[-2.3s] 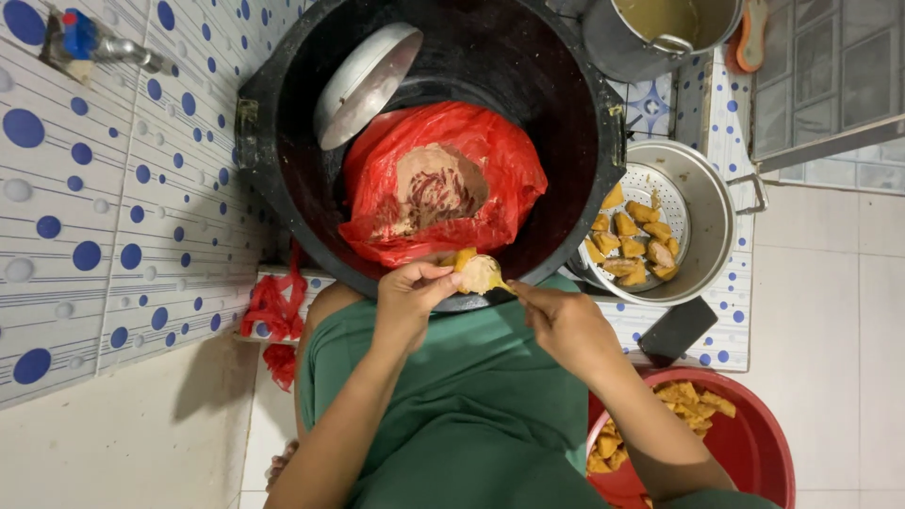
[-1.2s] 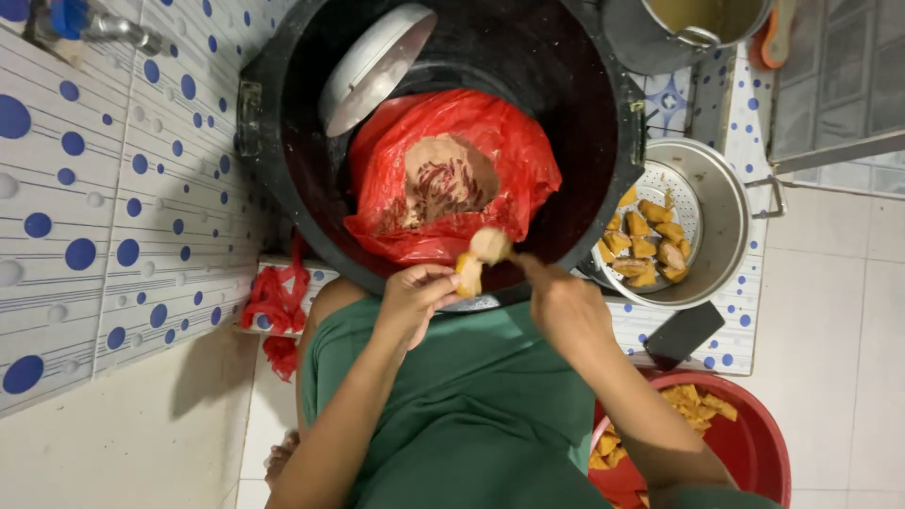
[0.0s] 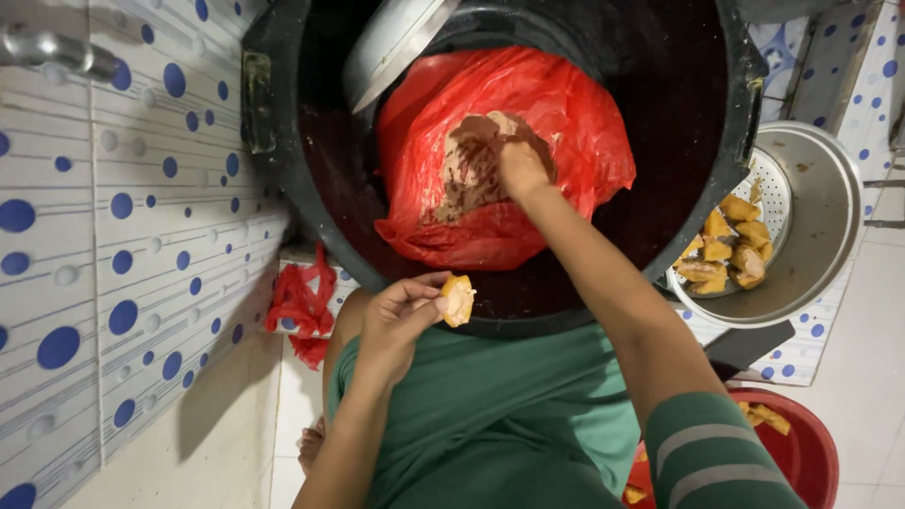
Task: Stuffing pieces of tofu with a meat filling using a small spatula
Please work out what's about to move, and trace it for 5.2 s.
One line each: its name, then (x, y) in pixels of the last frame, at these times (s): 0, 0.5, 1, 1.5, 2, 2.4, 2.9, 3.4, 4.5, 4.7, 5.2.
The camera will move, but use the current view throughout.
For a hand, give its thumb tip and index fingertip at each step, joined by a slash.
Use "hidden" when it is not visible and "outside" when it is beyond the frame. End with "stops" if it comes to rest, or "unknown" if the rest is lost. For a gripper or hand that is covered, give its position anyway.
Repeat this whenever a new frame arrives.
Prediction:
small gold spoon: (502, 131) (498, 145) (508, 173) (523, 216) (549, 290) (567, 380) (660, 435) (638, 460) (655, 468) (659, 468) outside
fried tofu piece: (457, 300) (456, 298) (453, 298) (452, 292) (486, 282) (528, 348) (532, 344) (583, 394) (614, 410) (609, 413) (601, 401)
left hand: (447, 304)/(439, 295) (447, 298)/(437, 293) (443, 298)/(435, 292) (439, 292)/(430, 287) (482, 292)/(472, 287) (517, 365)/(511, 362) (527, 368)/(516, 360) (582, 419)/(570, 409) (604, 432)/(604, 435) (597, 433)/(601, 439) (593, 421)/(587, 417)
right hand: (509, 160)/(509, 163) (496, 175)/(500, 175) (485, 186)/(489, 184) (492, 188)/(484, 184) (588, 331)/(580, 358) (605, 415)/(589, 397) (685, 477)/(676, 462) (682, 503)/(653, 475) (676, 496)/(673, 488) (676, 496)/(676, 491) outside

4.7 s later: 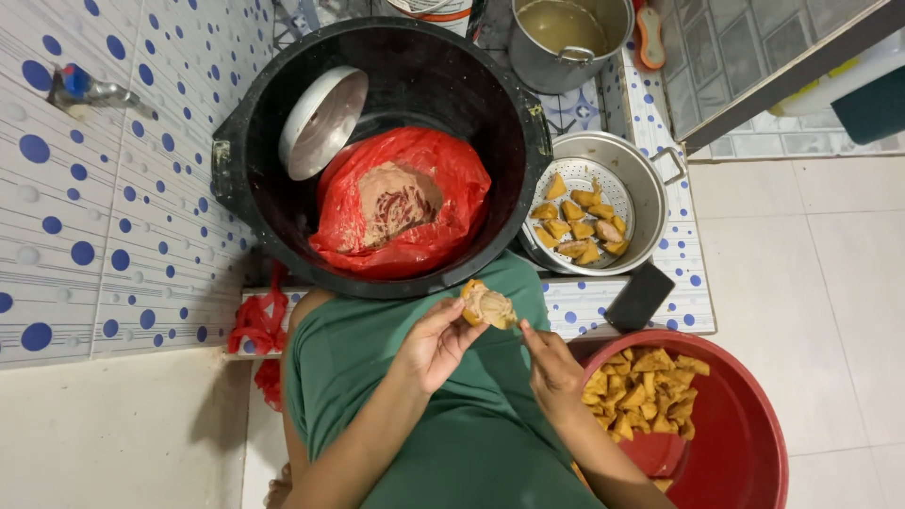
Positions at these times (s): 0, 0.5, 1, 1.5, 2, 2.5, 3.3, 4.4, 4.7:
small gold spoon: (509, 317) (518, 316) (521, 317) (525, 295) (598, 200) (618, 175) (621, 392) (571, 304) (531, 296)
fried tofu piece: (477, 300) (478, 304) (475, 335) (494, 343) (565, 229) (565, 167) stops
fried tofu piece: hidden hidden hidden hidden hidden hidden hidden (524, 337) (497, 323)
left hand: (459, 301)/(461, 302) (464, 305)/(459, 304) (470, 333)/(466, 326) (488, 330)/(490, 328) (467, 288)/(475, 285) (451, 283)/(456, 280) (466, 307)/(474, 303) (525, 352)/(522, 324) (490, 338)/(491, 310)
right hand: (532, 341)/(520, 325) (550, 344)/(530, 329) (565, 343)/(546, 348) (512, 346)/(513, 309) (590, 231)/(599, 236) (596, 202)/(603, 195) (591, 385)/(598, 395) (527, 334)/(536, 319) (484, 335)/(499, 323)

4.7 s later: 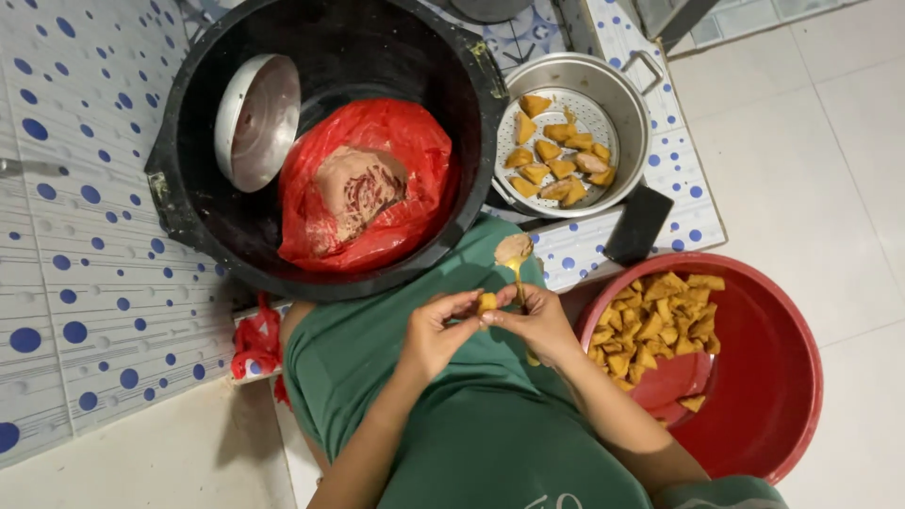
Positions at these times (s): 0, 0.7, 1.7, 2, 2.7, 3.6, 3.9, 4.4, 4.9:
small gold spoon: (516, 266) (464, 265) (390, 172) (394, 169) hidden (402, 282) (428, 311) (434, 341) (442, 333)
fried tofu piece: (486, 303) (438, 310) (324, 236) (325, 242) (316, 241) (384, 293) (394, 322) (410, 328) (386, 316)
left hand: (483, 319)/(478, 290) (432, 312)/(428, 298) (319, 241)/(317, 234) (322, 248)/(317, 242) (313, 248)/(308, 242) (367, 290)/(368, 292) (378, 323)/(380, 324) (388, 332)/(396, 327) (377, 319)/(374, 317)
right hand: (476, 319)/(489, 302) (440, 318)/(446, 304) (400, 196)/(406, 195) (388, 186)/(401, 179) (376, 200)/(375, 198) (443, 308)/(417, 288) (474, 330)/(446, 314) (490, 352)/(452, 344) (485, 359)/(456, 345)

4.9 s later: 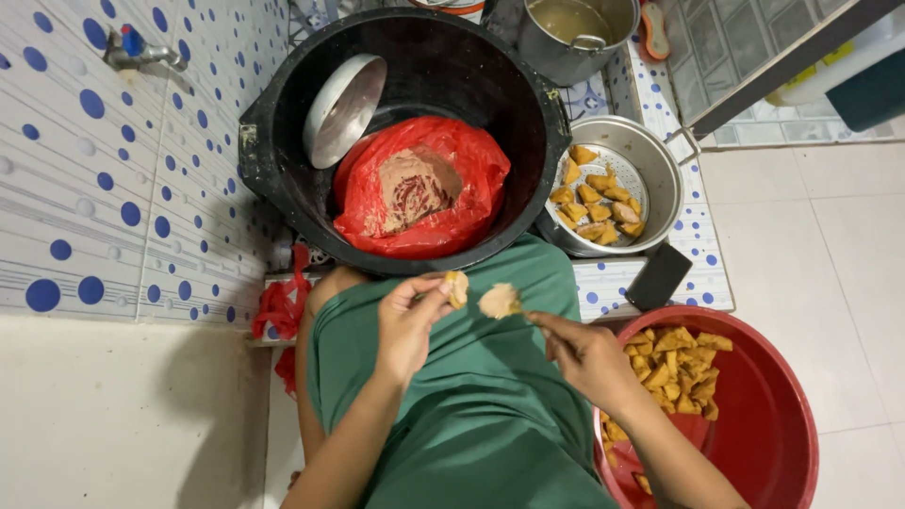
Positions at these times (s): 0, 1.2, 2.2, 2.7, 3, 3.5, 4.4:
small gold spoon: (515, 307) (528, 278) (636, 168) (672, 177) (703, 322) (678, 378) (593, 297)
fried tofu piece: (454, 288) (492, 334) (611, 204) (622, 168) stops
left hand: (449, 287)/(445, 285) (486, 323)/(486, 315) (485, 275)/(493, 278) (478, 270)/(485, 271) (481, 281)/(490, 280) (492, 295)/(501, 294) (562, 326)/(561, 296)
right hand: (551, 339)/(527, 320) (556, 316)/(542, 300) (612, 197)/(625, 196) (645, 206)/(654, 205) (661, 326)/(668, 330) (643, 374)/(653, 376) (557, 325)/(562, 311)

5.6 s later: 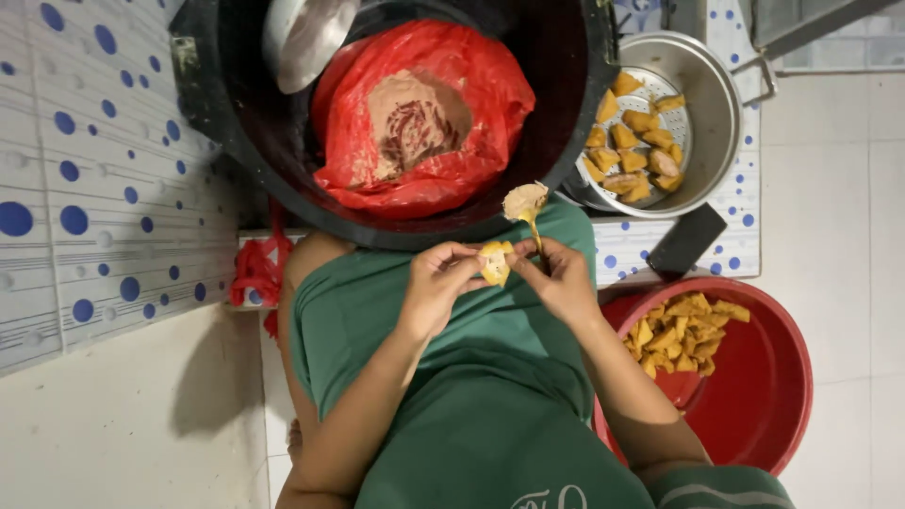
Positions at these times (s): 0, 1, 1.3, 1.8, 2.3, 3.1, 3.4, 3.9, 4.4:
small gold spoon: (530, 216) (527, 295) (550, 273) (535, 285) (481, 165) (421, 112) (427, 130) (446, 186) (486, 284)
fried tofu piece: (495, 262) (505, 288) (481, 258) (495, 267) (408, 217) (378, 195) (376, 198) (397, 210) (453, 274)
left hand: (484, 258)/(481, 253) (488, 282)/(489, 282) (464, 260)/(464, 260) (483, 268)/(477, 262) (395, 223)/(389, 217) (374, 209)/(368, 207) (369, 209)/(363, 207) (388, 214)/(382, 217) (433, 267)/(435, 268)
right hand: (510, 260)/(513, 247) (555, 313)/(546, 290) (571, 302)/(565, 278) (564, 316)/(547, 300) (510, 190)/(504, 191) (416, 137)/(419, 127) (432, 135)/(435, 142) (485, 207)/(471, 211) (532, 304)/(505, 286)

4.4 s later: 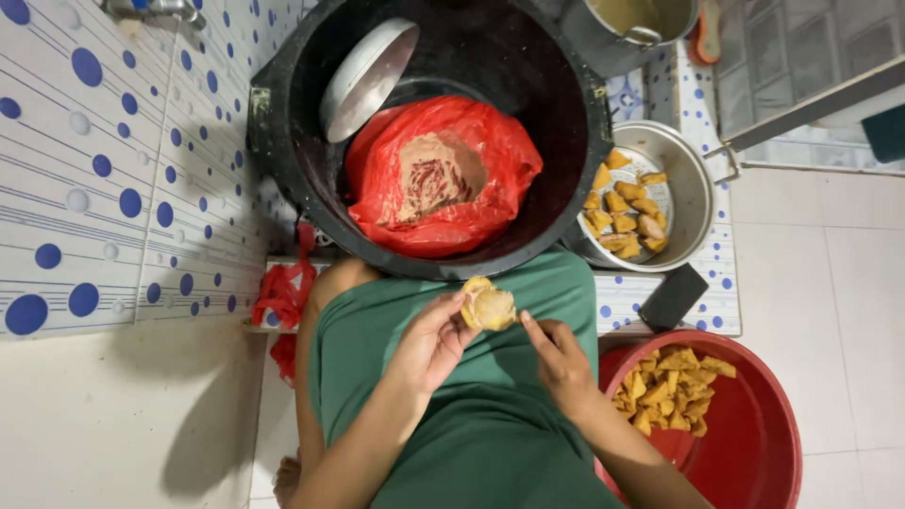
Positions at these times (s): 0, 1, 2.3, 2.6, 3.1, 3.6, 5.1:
small gold spoon: (506, 314) (556, 341) (586, 328) (579, 330) (687, 194) (721, 208) (692, 358)
fried tofu piece: (479, 301) (511, 337) (524, 362) (556, 364) (677, 219) (666, 172) (666, 172)
left hand: (462, 294)/(463, 295) (502, 333)/(496, 328) (518, 349)/(517, 344) (537, 352)/(534, 349) (520, 282)/(527, 286) (511, 277)/(517, 279) (578, 346)/(581, 336)
right hand: (547, 335)/(524, 316) (601, 373)/(576, 353) (589, 366)/(587, 344) (577, 378)/(576, 344) (670, 219)/(675, 217) (683, 228)/(692, 230) (657, 369)/(650, 355)

